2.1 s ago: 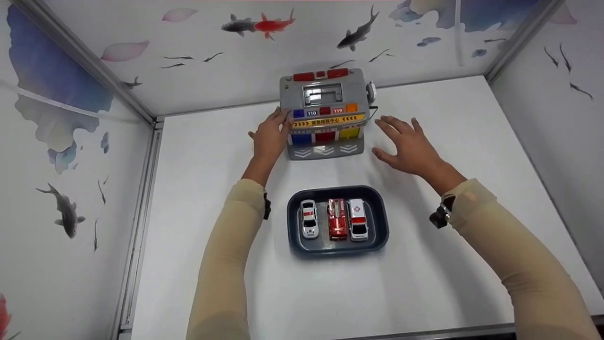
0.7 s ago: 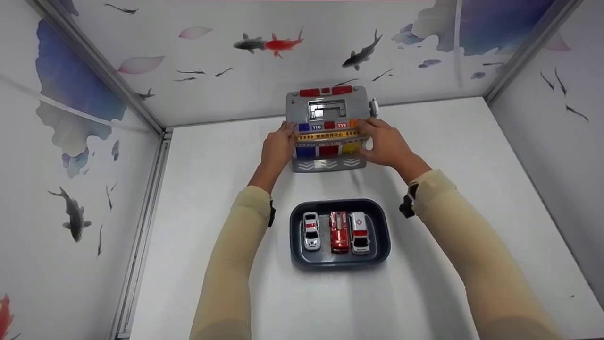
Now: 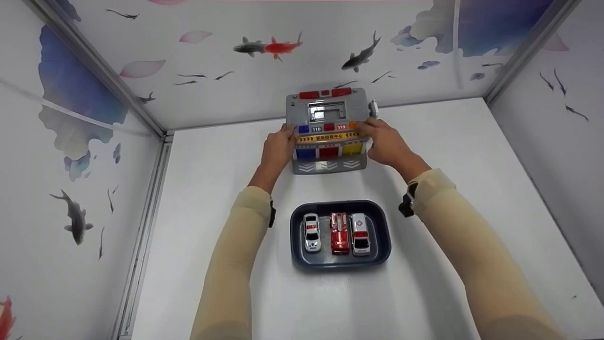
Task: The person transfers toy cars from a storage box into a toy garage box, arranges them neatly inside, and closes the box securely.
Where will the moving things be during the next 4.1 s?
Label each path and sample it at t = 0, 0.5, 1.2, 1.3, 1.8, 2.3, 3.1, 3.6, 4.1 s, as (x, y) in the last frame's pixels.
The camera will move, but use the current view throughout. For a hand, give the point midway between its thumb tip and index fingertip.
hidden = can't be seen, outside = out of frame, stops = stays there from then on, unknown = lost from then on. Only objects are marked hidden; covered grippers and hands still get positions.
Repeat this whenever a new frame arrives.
right hand: (368, 137) (367, 138) (368, 138) (367, 138) (363, 152) (357, 191) (358, 235) (358, 240) (355, 240)

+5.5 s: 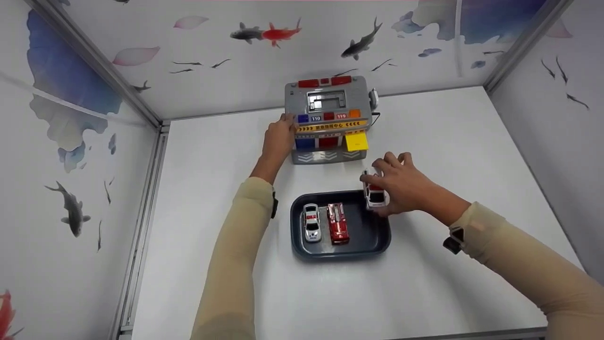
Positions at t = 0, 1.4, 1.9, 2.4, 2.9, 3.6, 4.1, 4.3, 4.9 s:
white toy ambulance: (375, 191) (387, 171) (379, 171) (368, 170) (357, 166) (354, 162) (353, 162) stops
right hand: (370, 197) (383, 177) (375, 177) (364, 175) (355, 171) stops

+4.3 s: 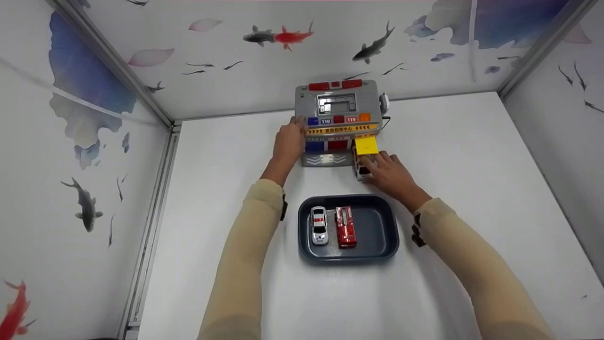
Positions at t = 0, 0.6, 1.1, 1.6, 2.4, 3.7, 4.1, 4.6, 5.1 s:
right hand: (364, 173) (366, 171) (370, 170) (371, 168) (369, 170) (369, 162) (368, 164) (375, 169) (381, 149)

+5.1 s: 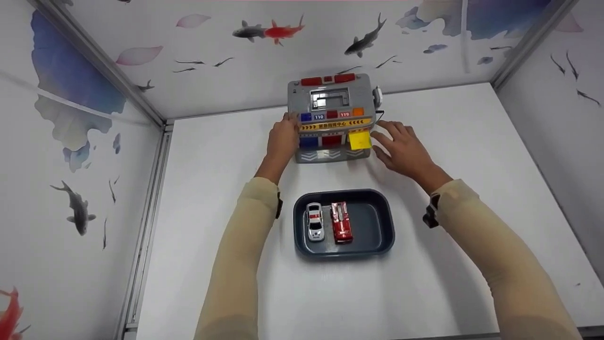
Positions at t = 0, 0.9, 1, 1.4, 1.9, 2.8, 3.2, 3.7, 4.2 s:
right hand: (375, 143) (357, 135) (357, 134) (356, 132) (357, 130) (357, 128) (357, 127) (358, 126) (356, 134)

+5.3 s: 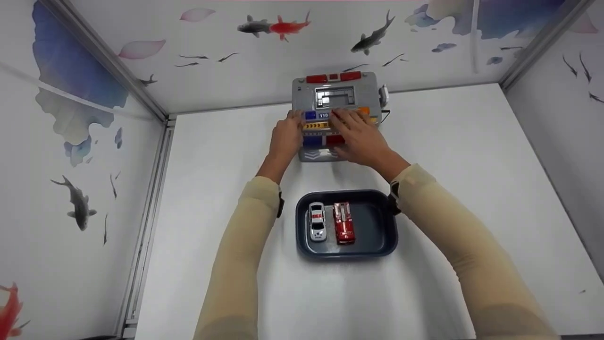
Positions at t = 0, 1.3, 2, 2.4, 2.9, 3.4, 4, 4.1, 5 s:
right hand: (336, 134) (338, 133) (341, 150) (339, 175) (339, 206) (339, 223) (343, 231) stops

